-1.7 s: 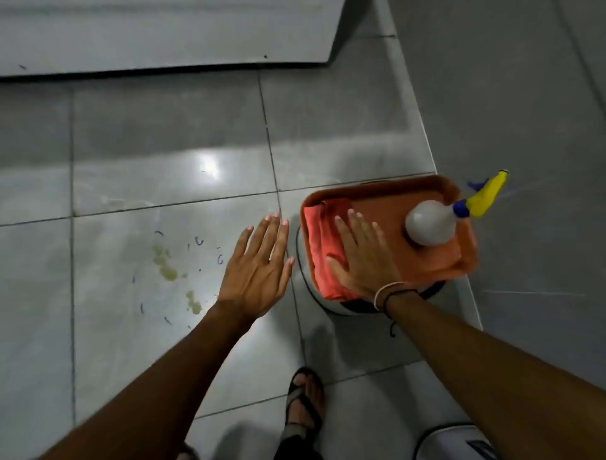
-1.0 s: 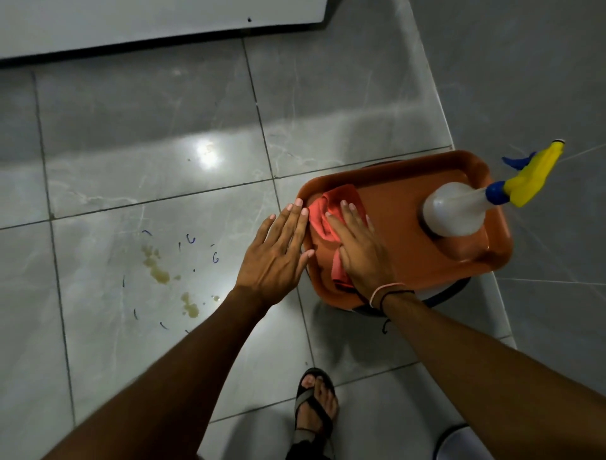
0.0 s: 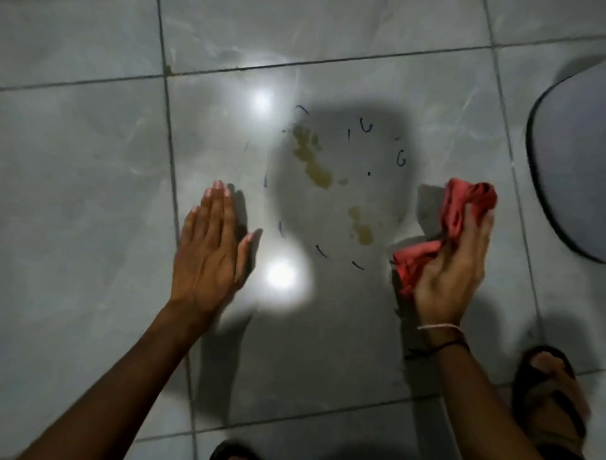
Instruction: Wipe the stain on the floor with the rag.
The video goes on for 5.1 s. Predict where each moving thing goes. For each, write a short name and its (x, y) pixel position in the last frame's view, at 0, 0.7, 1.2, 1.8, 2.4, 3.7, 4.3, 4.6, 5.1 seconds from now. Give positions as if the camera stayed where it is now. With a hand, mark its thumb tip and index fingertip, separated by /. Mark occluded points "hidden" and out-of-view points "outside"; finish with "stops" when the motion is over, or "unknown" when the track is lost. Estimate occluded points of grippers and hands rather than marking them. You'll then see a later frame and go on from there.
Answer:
red rag: (448, 235) (362, 273) (323, 264) (408, 210) (404, 246) (390, 209) (397, 204) (338, 175) (378, 125)
left hand: (246, 232)/(221, 191) (240, 260)/(224, 225) (242, 255)/(226, 220) (241, 253)/(225, 220) (242, 253)/(227, 219) (238, 251)/(220, 218) (221, 262)/(204, 232) stops
right hand: (452, 248)/(473, 211) (340, 269)/(352, 235) (302, 268)/(311, 230) (389, 203)/(401, 170) (375, 232)/(398, 201) (368, 207)/(371, 173) (376, 198)/(383, 163) (314, 184)/(308, 151) (345, 116)/(355, 89)

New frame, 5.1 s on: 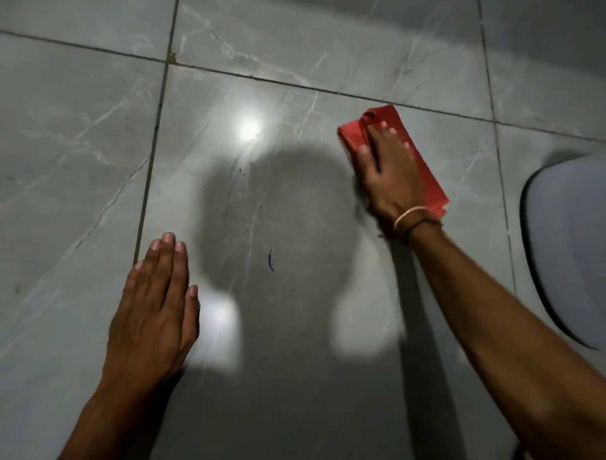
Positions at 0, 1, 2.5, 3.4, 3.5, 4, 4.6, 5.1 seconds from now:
red rag: (393, 167) (254, 283) (359, 238) (218, 111) (203, 164) (202, 400) (443, 303) (433, 208)
left hand: (186, 289)/(171, 247) (182, 287)/(166, 246) (177, 287)/(169, 244) (109, 294)/(96, 252) (105, 296)/(94, 253) (107, 348)/(95, 300) (301, 347)/(273, 284) (331, 308)/(311, 252)
right hand: (361, 150)/(373, 126) (230, 283)/(227, 237) (347, 235)/(362, 195) (188, 113)/(192, 72) (173, 177)/(175, 132) (169, 416)/(177, 357) (431, 294)/(454, 265) (411, 200)/(430, 169)

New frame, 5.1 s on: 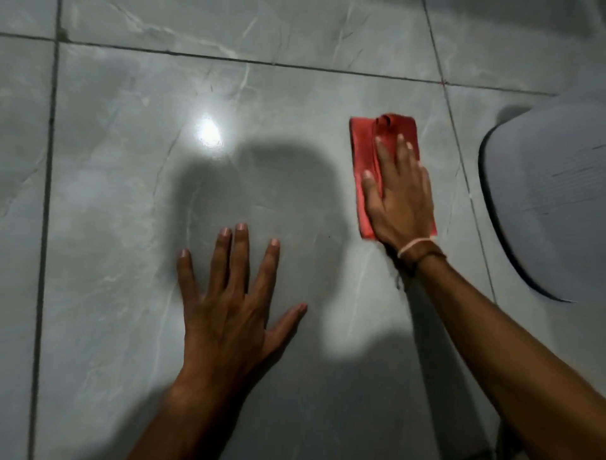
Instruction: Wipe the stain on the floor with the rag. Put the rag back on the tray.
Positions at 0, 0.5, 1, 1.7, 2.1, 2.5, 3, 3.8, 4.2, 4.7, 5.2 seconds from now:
red rag: (391, 177) (419, 151) (375, 158) (225, 269) (225, 219) (225, 207) (219, 198) (218, 197) (217, 207) (202, 199) (363, 456)
left hand: (293, 301)/(264, 242) (295, 305)/(265, 243) (273, 311)/(238, 249) (169, 381)/(83, 329) (167, 381)/(87, 328) (167, 380)/(80, 331) (165, 379)/(84, 329) (161, 380)/(83, 331) (160, 378)/(84, 329) (164, 381)/(79, 333) (40, 230)/(155, 297)
right hand: (367, 172)/(382, 136) (399, 145)/(414, 111) (354, 155)/(356, 118) (208, 289)/(182, 236) (203, 230)/(214, 165) (196, 217)/(193, 163) (190, 214)/(188, 162) (188, 218)/(185, 164) (186, 228)/(183, 173) (170, 234)/(164, 181) (388, 441)/(309, 394)

